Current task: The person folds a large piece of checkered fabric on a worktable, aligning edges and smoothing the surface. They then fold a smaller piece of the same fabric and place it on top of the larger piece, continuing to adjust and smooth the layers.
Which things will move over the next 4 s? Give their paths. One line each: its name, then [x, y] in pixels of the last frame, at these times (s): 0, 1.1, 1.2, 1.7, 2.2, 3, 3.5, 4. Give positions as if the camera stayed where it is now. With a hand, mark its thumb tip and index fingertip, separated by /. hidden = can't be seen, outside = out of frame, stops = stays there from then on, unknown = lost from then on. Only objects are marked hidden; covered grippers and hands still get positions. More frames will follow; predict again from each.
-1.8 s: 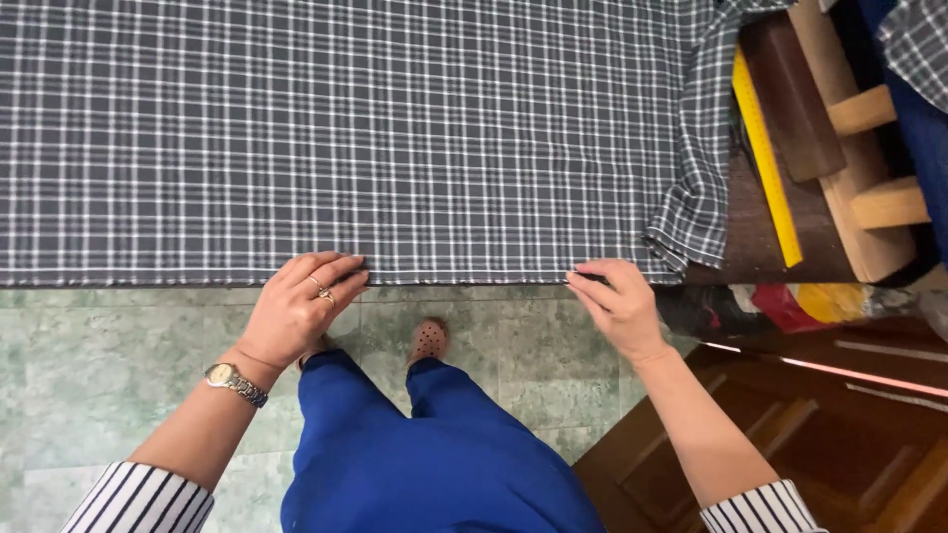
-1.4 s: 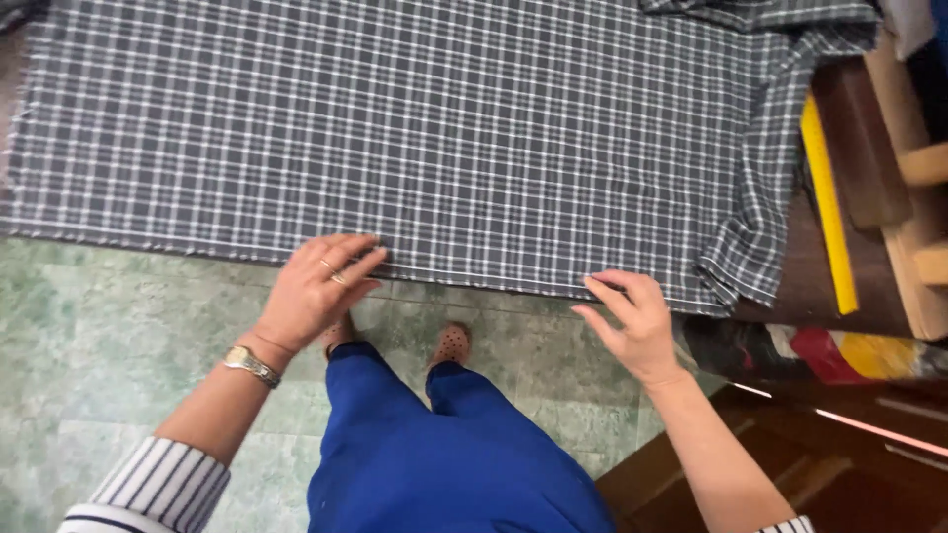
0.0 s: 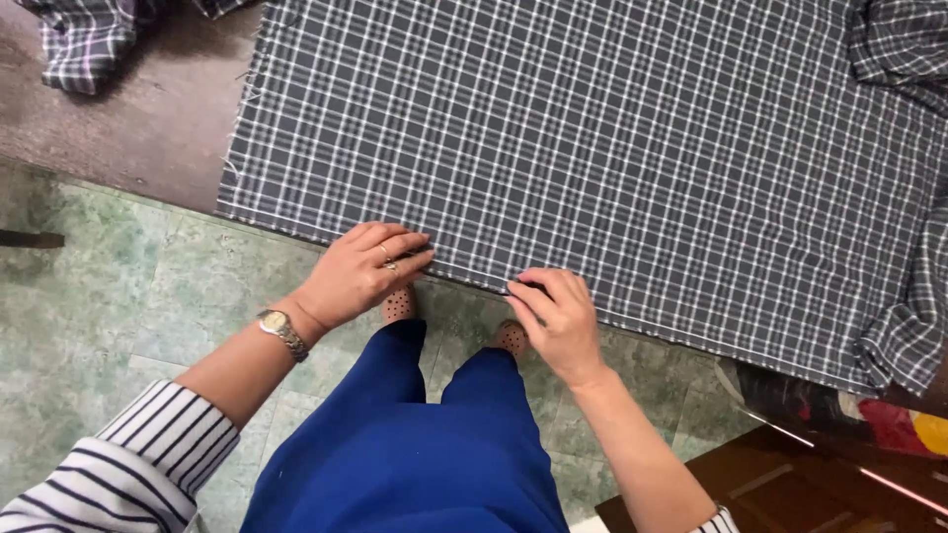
large grey checkered fabric: [600, 111] [598, 103] [602, 97] [605, 47] stops
left hand: [425, 268]/[432, 255] [336, 243]/[343, 236] [327, 241]/[334, 232] [206, 212]/[215, 204] [326, 171]/[311, 100] [318, 142]/[292, 74] [446, 118]/[448, 47] [406, 50]/[403, 13]
right hand: [509, 295]/[510, 286] [456, 280]/[456, 269] [452, 282]/[454, 269] [459, 287]/[461, 267] [506, 210]/[526, 163] [670, 234]/[711, 205] [620, 189]/[647, 149] [834, 203]/[840, 179]

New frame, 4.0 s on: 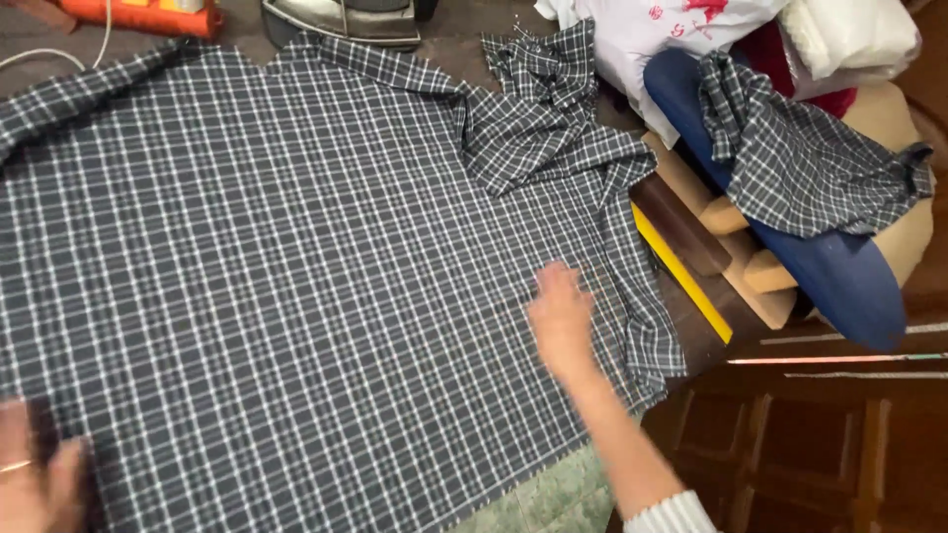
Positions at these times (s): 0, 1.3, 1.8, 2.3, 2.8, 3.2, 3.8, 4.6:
left hand: [80, 444]/[52, 414] [55, 332]/outside outside outside outside outside outside unknown
right hand: [540, 306]/[532, 285] [421, 238]/[412, 205] [330, 325]/[330, 283] outside outside outside outside outside/[9, 532]

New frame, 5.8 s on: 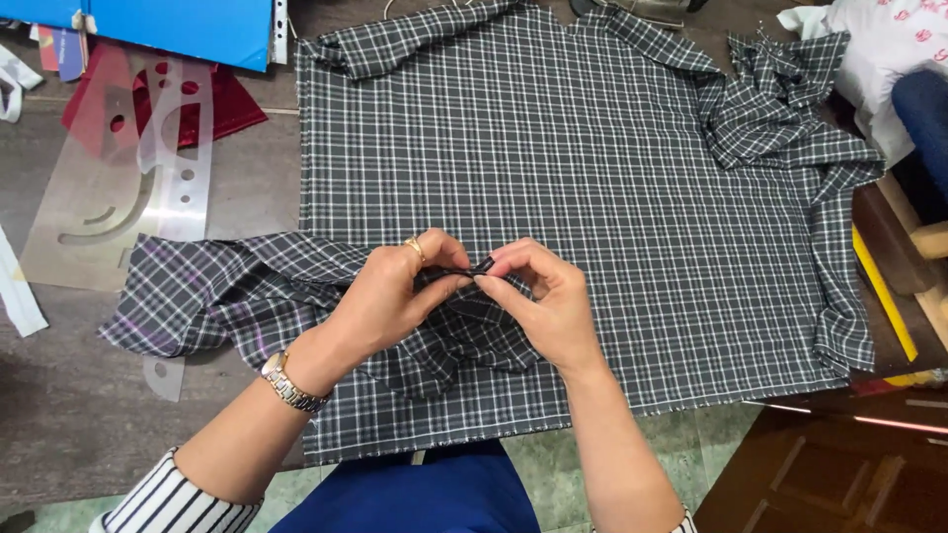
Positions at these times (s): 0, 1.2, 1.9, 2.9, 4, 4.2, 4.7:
left hand: [463, 284]/[467, 267] [452, 281]/[466, 264] [461, 285]/[470, 268] [457, 285]/[454, 281] [466, 290]/[453, 283] [465, 291]/[452, 284] [471, 291]/[472, 269]

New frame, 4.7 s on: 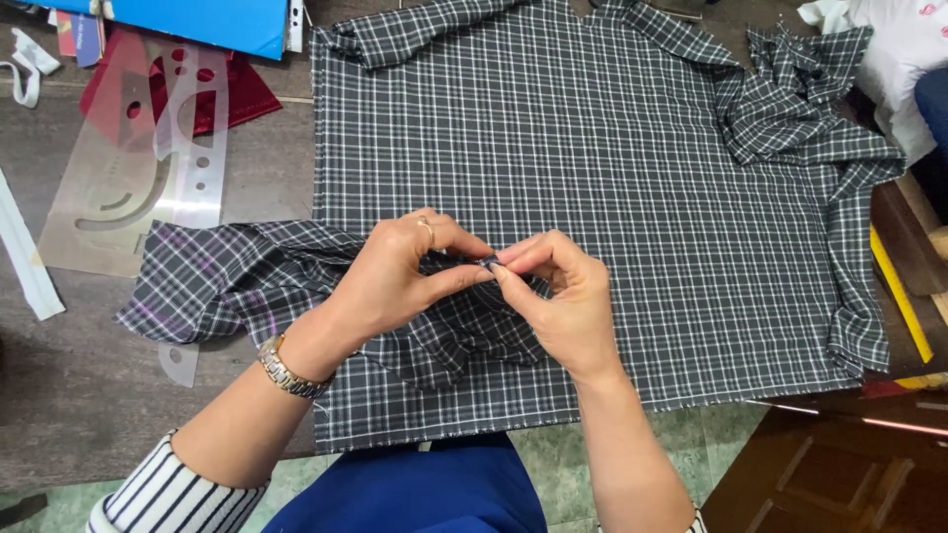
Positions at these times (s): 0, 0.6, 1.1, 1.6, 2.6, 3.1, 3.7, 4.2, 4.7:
small checkered fabric piece with purple chalk marks: [333, 293] [379, 320] [412, 301] [474, 285] [564, 128] [574, 164] [513, 269] [501, 257] [493, 254]
left hand: [487, 276]/[488, 254] [477, 263]/[477, 237] [267, 257]/[263, 244] [248, 219]/[250, 216] unknown
right hand: [492, 272]/[507, 269] [512, 248]/[506, 239] [569, 221]/[567, 213] [755, 222]/[759, 220] outside outside [676, 193]/[681, 190] [670, 181]/[675, 183] [688, 207]/[685, 203]

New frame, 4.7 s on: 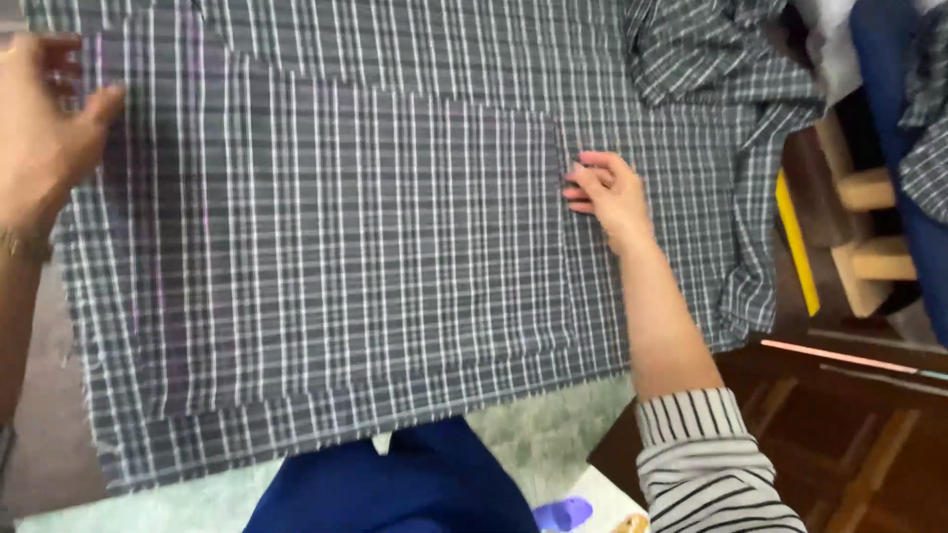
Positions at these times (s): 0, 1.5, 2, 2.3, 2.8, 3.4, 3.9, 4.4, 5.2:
small checkered fabric piece with purple chalk marks: [341, 237] [361, 249] [375, 263] [380, 260] [367, 264] [376, 253] [389, 226] [361, 249] [357, 261]
left hand: [117, 94]/[80, 57] [130, 374]/[140, 382] [126, 361]/[125, 358] [158, 347]/[158, 364] [133, 309]/[117, 261] [137, 206]/[106, 157] outside [176, 376]/[152, 391] [161, 370]/[161, 337]
right hand: [578, 170]/[578, 162] [557, 297]/[563, 312] [555, 292]/[578, 304] [556, 294]/[585, 282] [549, 299]/[576, 287] [552, 305]/[581, 292] [554, 297]/[588, 291] [554, 304]/[585, 290] [541, 311]/[578, 289]

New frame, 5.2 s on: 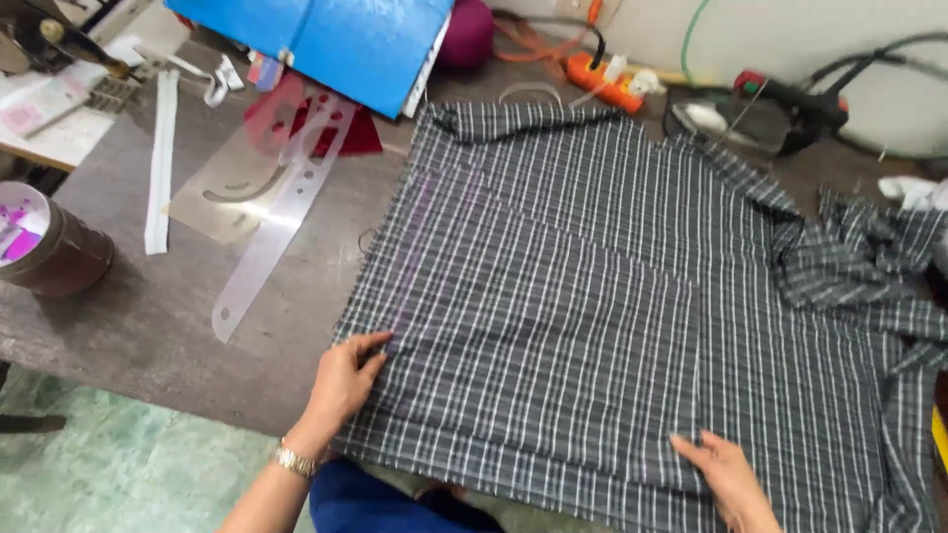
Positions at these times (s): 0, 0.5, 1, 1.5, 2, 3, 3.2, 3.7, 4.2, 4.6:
small checkered fabric piece with purple chalk marks: [533, 333] [534, 323] [530, 340] [531, 343] [535, 350] [527, 345] [525, 346] [516, 326] [522, 302] [528, 301]
left hand: [382, 355]/[390, 334] [382, 362]/[391, 341] [377, 373]/[388, 349] [364, 379]/[367, 374] [355, 395]/[348, 390] [298, 403]/[300, 409] [316, 404]/[311, 402] [357, 401]/[340, 397] [351, 304]/[361, 299] [388, 395]/[394, 390]
right hand: [672, 436]/[706, 437] [692, 450]/[697, 444] [678, 461]/[715, 455] [670, 465]/[697, 460] [669, 469]/[699, 460] [675, 448]/[702, 464] [674, 449]/[693, 462] [678, 459]/[681, 452] [711, 416]/[702, 398] [682, 457]/[674, 452]

